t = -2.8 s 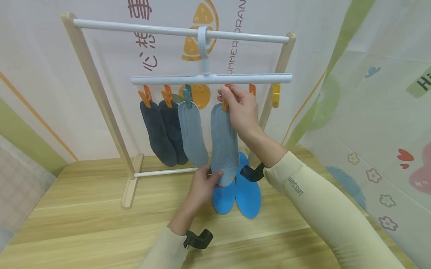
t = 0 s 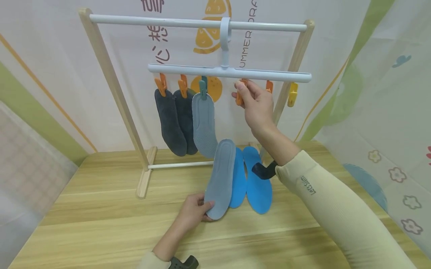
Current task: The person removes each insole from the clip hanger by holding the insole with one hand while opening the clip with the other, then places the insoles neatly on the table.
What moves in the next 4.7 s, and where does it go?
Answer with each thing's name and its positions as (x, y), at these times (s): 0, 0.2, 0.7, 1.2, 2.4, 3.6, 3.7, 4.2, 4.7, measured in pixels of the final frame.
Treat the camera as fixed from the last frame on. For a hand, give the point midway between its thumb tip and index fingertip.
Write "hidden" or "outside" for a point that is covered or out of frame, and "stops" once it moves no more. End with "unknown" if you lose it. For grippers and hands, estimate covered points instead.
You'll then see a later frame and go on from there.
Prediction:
light gray insole: (221, 179) (222, 184) (219, 180) (220, 175) (220, 176) (210, 186) stops
light gray insole: (204, 126) (204, 126) (204, 126) (204, 126) (204, 126) (204, 126) (204, 126) (208, 127) (213, 127)
left hand: (211, 201) (212, 202) (211, 197) (208, 193) (209, 195) (202, 180) (203, 172) (205, 154) (212, 154)

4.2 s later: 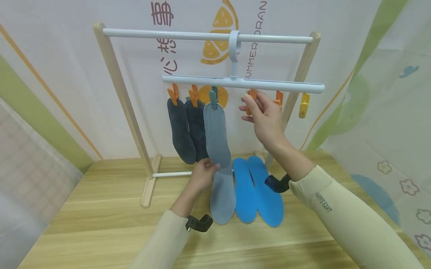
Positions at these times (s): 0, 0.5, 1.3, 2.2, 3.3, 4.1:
light gray insole: (216, 136) (221, 137) (226, 145) (229, 148) (226, 149) (221, 150)
left hand: (211, 162) (218, 162) (229, 170) (231, 174) (230, 176) (225, 176)
right hand: (242, 94) (242, 95) (243, 95) (234, 113) (214, 96) (213, 95)

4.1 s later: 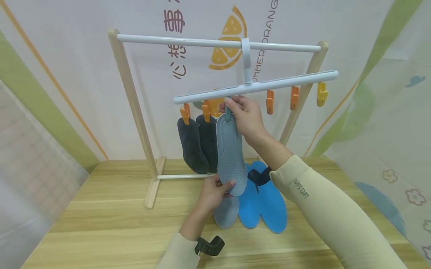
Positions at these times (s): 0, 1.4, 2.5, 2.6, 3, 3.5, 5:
light gray insole: (230, 154) (214, 185) (203, 203) (203, 204) (208, 200) stops
left hand: (230, 180) (209, 212) (197, 223) (198, 224) (202, 220) (198, 216) (194, 209)

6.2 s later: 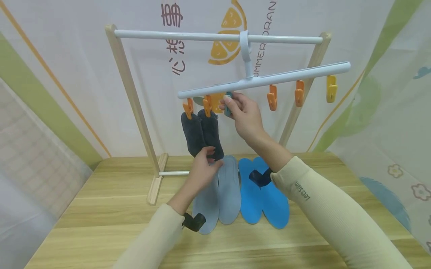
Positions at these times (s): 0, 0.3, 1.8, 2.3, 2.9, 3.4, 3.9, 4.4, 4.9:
dark fleece insole: (211, 134) (211, 134) (210, 131) (207, 137) (218, 156) (221, 157) (220, 159) (217, 159) (216, 160)
left hand: (215, 154) (207, 147) (204, 139) (197, 145) (209, 160) (218, 179) (217, 180) (214, 179) (212, 182)
right hand: (222, 96) (222, 95) (221, 96) (220, 95) (223, 96) (223, 96) (228, 104) (213, 108) (208, 106)

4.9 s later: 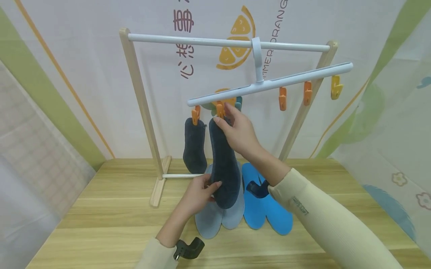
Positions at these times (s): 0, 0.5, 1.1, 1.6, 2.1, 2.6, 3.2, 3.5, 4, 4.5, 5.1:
dark fleece insole: (224, 163) (225, 164) (224, 164) (223, 166) (217, 174) (211, 191) (189, 198) (188, 196) (187, 199) (188, 197) (190, 196)
left hand: (217, 185) (215, 187) (215, 187) (216, 187) (211, 193) (204, 206) (173, 218) (174, 215) (177, 213) (177, 211) (175, 204)

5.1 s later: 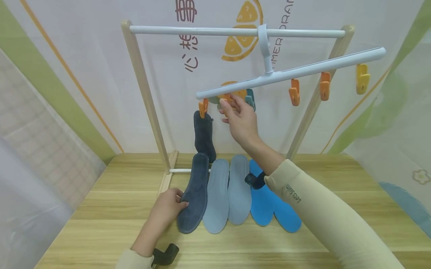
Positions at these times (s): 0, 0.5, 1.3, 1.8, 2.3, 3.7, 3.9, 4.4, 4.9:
dark fleece insole: (195, 194) (198, 196) (203, 208) stops
dark fleece insole: (204, 137) (204, 137) (204, 137) (205, 134) (212, 133) (215, 142) (215, 148) (218, 160) (220, 163)
left hand: (181, 202) (183, 201) (187, 155) (190, 145) (196, 151) (197, 157) (198, 162) (201, 171) (204, 174)
right hand: (220, 96) (220, 99) (221, 98) (222, 98) (224, 98) (208, 110) (206, 108) (202, 106) (202, 100)

